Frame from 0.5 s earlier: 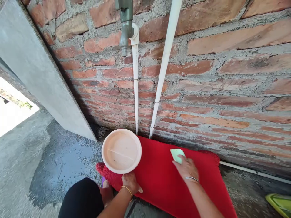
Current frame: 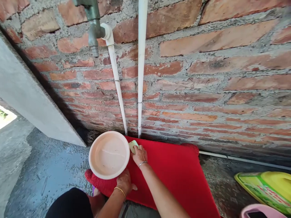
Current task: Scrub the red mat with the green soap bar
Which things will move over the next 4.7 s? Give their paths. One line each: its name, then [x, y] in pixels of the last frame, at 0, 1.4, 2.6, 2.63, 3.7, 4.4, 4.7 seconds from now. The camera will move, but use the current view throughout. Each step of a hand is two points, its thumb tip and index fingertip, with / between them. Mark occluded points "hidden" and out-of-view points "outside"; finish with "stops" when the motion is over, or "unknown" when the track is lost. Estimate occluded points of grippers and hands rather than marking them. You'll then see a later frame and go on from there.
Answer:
green soap bar: [134, 146] [166, 145] [132, 147] [133, 147] [181, 148] [135, 156] [182, 165]
right hand: [133, 153]/[134, 148] [161, 148]/[163, 145] [132, 154]/[132, 149] [133, 154]/[133, 149] [178, 152]/[180, 148] [135, 165]/[135, 158] [175, 170]/[175, 164]

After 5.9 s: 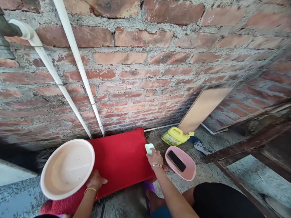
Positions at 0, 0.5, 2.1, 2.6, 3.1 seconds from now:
green soap bar: [150, 149] hidden hidden [163, 166] [144, 176]

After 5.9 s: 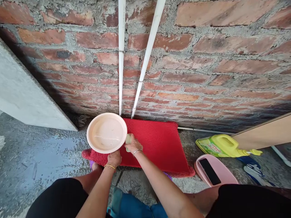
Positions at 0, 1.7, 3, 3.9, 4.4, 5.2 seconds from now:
green soap bar: [129, 139] [181, 148] [137, 128] [147, 127] [142, 116] [186, 142]
left hand: [120, 157]/[119, 153] [124, 155]/[121, 153] [135, 153]/[136, 145] stops
right hand: [125, 145]/[129, 136] [171, 147]/[176, 145] [135, 134]/[136, 126] [147, 133]/[147, 126] [143, 119]/[142, 117] [182, 144]/[185, 142]

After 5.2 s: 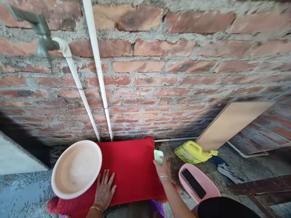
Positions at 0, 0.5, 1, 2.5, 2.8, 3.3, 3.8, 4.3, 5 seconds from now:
green soap bar: [159, 157] [159, 162] [134, 155] [161, 153] [155, 147] [159, 159] [122, 166] [151, 166] [135, 172]
left hand: [112, 184]/[113, 173] [101, 205]/[106, 187] [104, 185]/[103, 179] [111, 182]/[110, 172] [111, 182]/[110, 172] [111, 182]/[110, 172] [111, 182]/[110, 171] [111, 182]/[110, 171] [97, 197]/[99, 183]
right hand: [155, 160]/[159, 157] [156, 166]/[160, 162] [131, 161]/[135, 155] [160, 149]/[159, 151] [155, 146]/[154, 146] [158, 164]/[160, 161] [125, 175]/[124, 166] [149, 172]/[151, 166] [134, 181]/[137, 174]

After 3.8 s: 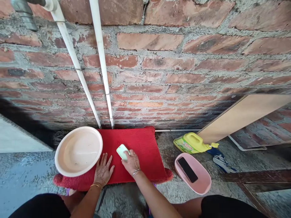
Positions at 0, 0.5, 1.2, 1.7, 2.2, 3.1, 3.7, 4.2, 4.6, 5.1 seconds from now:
green soap bar: [123, 152] [151, 153] [134, 158] [127, 165] [105, 159] [135, 170] [117, 173] [142, 168] [131, 163] [124, 160]
left hand: [112, 165]/[111, 155] [112, 164]/[111, 155] [99, 176]/[100, 165] [93, 174]/[94, 171] [92, 172]/[94, 170] [99, 170]/[102, 167] [100, 169]/[103, 166] [101, 168]/[104, 165] [107, 177]/[105, 160] [106, 174]/[102, 159]
right hand: [125, 159]/[125, 151] [148, 158]/[151, 153] [134, 165]/[137, 159] [126, 175]/[128, 168] [104, 170]/[107, 161] [134, 179]/[136, 172] [117, 187]/[119, 176] [140, 177]/[143, 171] [132, 174]/[134, 165] [124, 170]/[126, 160]

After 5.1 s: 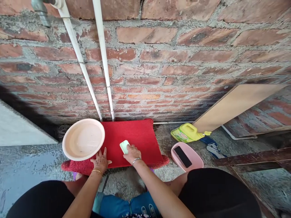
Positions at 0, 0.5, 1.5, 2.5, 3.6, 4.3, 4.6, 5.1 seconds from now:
green soap bar: [125, 147] [156, 146] [119, 147] [150, 143] [135, 136] [151, 137] [122, 138] [151, 138]
right hand: [126, 155]/[127, 148] [152, 150]/[156, 148] [122, 155]/[121, 148] [145, 145]/[150, 144] [132, 141]/[135, 137] [144, 138]/[148, 137] [123, 145]/[124, 140] [146, 141]/[150, 139]

